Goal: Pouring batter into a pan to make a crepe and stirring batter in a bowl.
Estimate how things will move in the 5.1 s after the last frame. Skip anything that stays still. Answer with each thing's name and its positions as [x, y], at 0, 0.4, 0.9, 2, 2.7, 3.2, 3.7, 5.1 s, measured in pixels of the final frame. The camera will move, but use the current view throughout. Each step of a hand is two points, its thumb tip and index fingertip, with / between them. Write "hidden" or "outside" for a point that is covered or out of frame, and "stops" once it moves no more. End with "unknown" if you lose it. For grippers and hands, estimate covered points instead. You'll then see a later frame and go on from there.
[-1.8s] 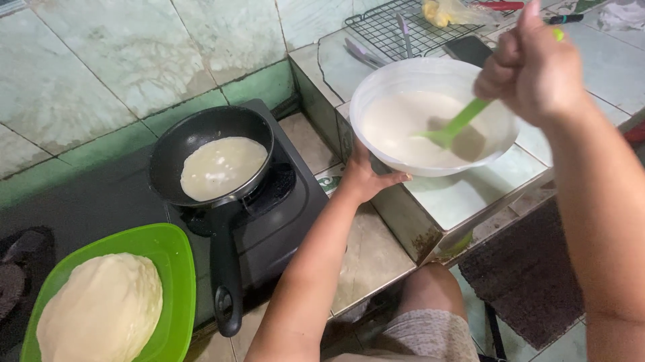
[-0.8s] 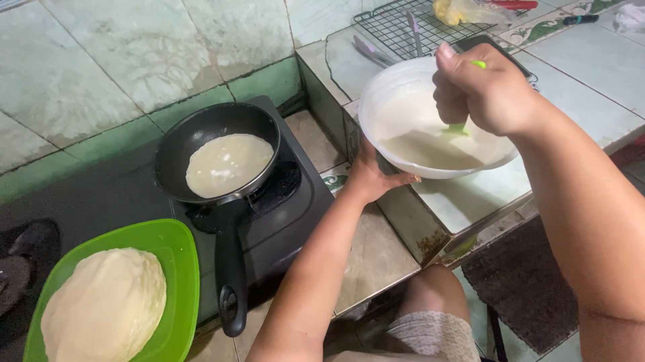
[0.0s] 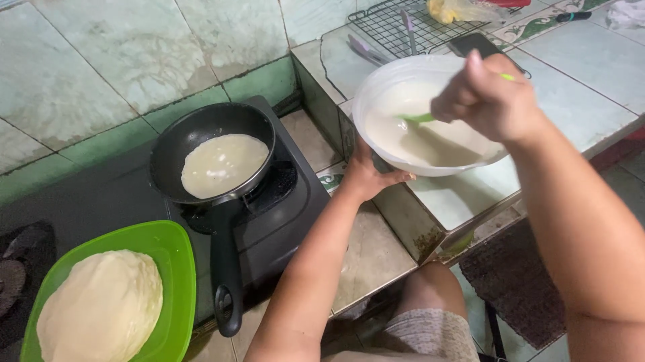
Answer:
green plastic ladle: [431, 116] [472, 116] [414, 97] [427, 89] [419, 118] [439, 89] [471, 139] [514, 134]
right hand: [478, 48]/[487, 98] [521, 47]/[544, 84] [433, 87]/[458, 116] [478, 9]/[469, 75] [466, 36]/[479, 94] [479, 29]/[452, 82] [527, 99]/[508, 140] [534, 105]/[520, 132]

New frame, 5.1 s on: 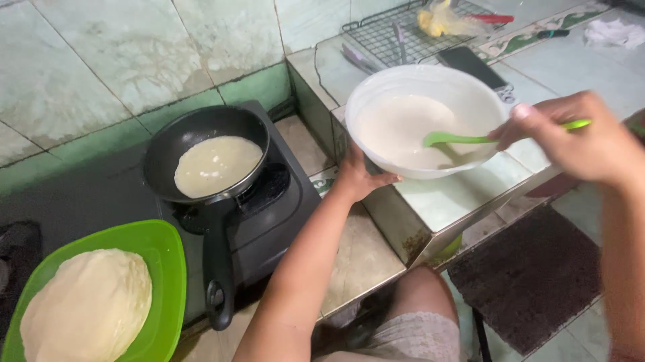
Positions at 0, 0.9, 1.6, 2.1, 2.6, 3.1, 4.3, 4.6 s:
green plastic ladle: [488, 140] [494, 164] stops
crumpled white tissue: [613, 33] [613, 33] hidden hidden hidden [329, 274] [312, 300] [318, 296]
left hand: [399, 181]/[359, 123] [387, 201]/[348, 147] [353, 255]/[346, 188] [350, 293]/[328, 236] [371, 303]/[363, 257] [321, 281]/[304, 239] [327, 278]/[308, 264] [321, 273]/[310, 261]
right hand: [509, 115]/[498, 140] [623, 149]/[624, 152] unknown

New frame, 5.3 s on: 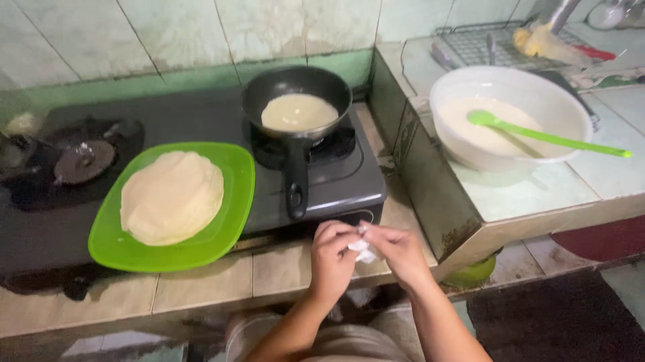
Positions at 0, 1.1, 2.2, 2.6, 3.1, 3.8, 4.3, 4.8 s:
crumpled white tissue: [362, 247] [389, 243] [390, 224] [400, 218] [393, 222] [408, 236] [398, 248] [400, 236]
left hand: [359, 241]/[359, 234] [380, 237]/[377, 213] [383, 214]/[386, 199] [371, 202]/[369, 193] [375, 205]/[368, 190] [386, 222]/[392, 207] [387, 236]/[387, 224] [378, 217]/[382, 214]
right hand: [368, 237]/[362, 225] [387, 246]/[380, 227] [388, 216]/[383, 214] [403, 205]/[398, 204] [387, 211]/[384, 206] [395, 213]/[392, 216] [392, 229]/[394, 230] [397, 223]/[391, 217]

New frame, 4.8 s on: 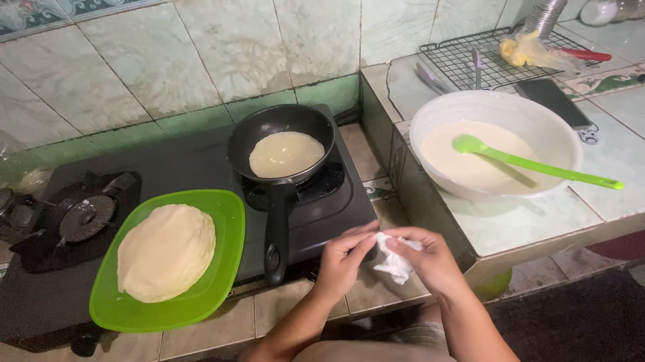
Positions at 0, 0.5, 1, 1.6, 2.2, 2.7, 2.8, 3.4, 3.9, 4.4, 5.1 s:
crumpled white tissue: [396, 258] [400, 262] [403, 246] [388, 276] [399, 257] [371, 242] [377, 242] [396, 248] [418, 264] [421, 264] [412, 265]
left hand: [371, 241]/[375, 236] [366, 238]/[374, 238] [374, 244]/[382, 242] [373, 243]/[380, 242] [353, 230]/[362, 242] [339, 228]/[378, 231] [338, 230]/[376, 230] [385, 269]/[383, 233] [385, 282]/[388, 248] [386, 281]/[389, 247] [386, 275]/[386, 242]
right hand: [392, 245]/[386, 237] [391, 245]/[387, 241] [399, 226]/[397, 227] [381, 248]/[380, 241] [392, 234]/[392, 226] [373, 236]/[375, 227] [376, 234]/[379, 227] [388, 232]/[384, 233] [399, 236]/[395, 241] [399, 237]/[402, 249] [392, 241]/[393, 242]

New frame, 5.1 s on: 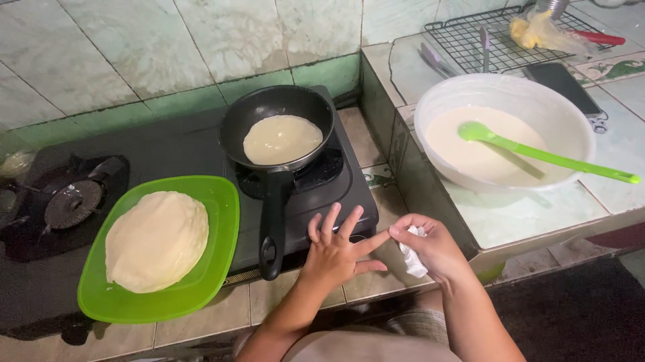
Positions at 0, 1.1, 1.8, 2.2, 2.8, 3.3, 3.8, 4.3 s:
crumpled white tissue: [413, 254] [419, 273] [395, 267] [399, 265] [391, 250] [402, 261] [412, 262] [639, 199]
left hand: [388, 264]/[388, 231] [392, 275]/[391, 241] [383, 249]/[380, 237] [379, 248]/[387, 238] [380, 235]/[386, 241] [386, 243]/[389, 234] [390, 246]/[398, 241] [378, 243]/[384, 245]
right hand: [394, 230]/[394, 231] [398, 242]/[391, 250] [379, 255]/[379, 247] [381, 253]/[385, 248] [385, 246]/[388, 215] [397, 245]/[416, 225] [403, 256]/[418, 228] outside

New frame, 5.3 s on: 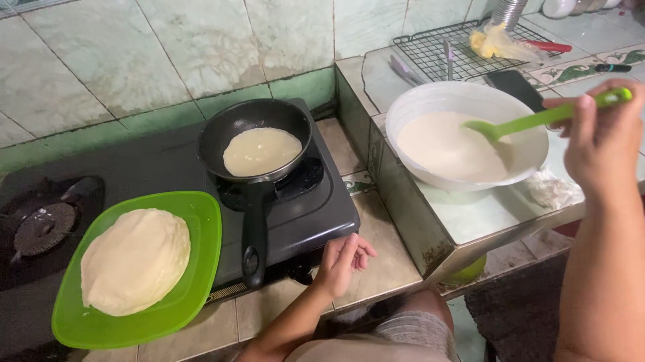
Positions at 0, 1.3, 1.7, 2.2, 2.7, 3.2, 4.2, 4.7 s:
green plastic ladle: [539, 119] [490, 112] [518, 107] [509, 107] [504, 110] [523, 128] [502, 97] [510, 95]
left hand: [352, 236]/[371, 255] [434, 187]/[406, 131] stops
right hand: [586, 101]/[596, 99] [517, 102]/[532, 95] [533, 75]/[553, 76] [530, 84]/[547, 83] [529, 93]/[542, 97] [561, 111]/[578, 108] [529, 82]/[547, 76] [533, 75]/[555, 66]

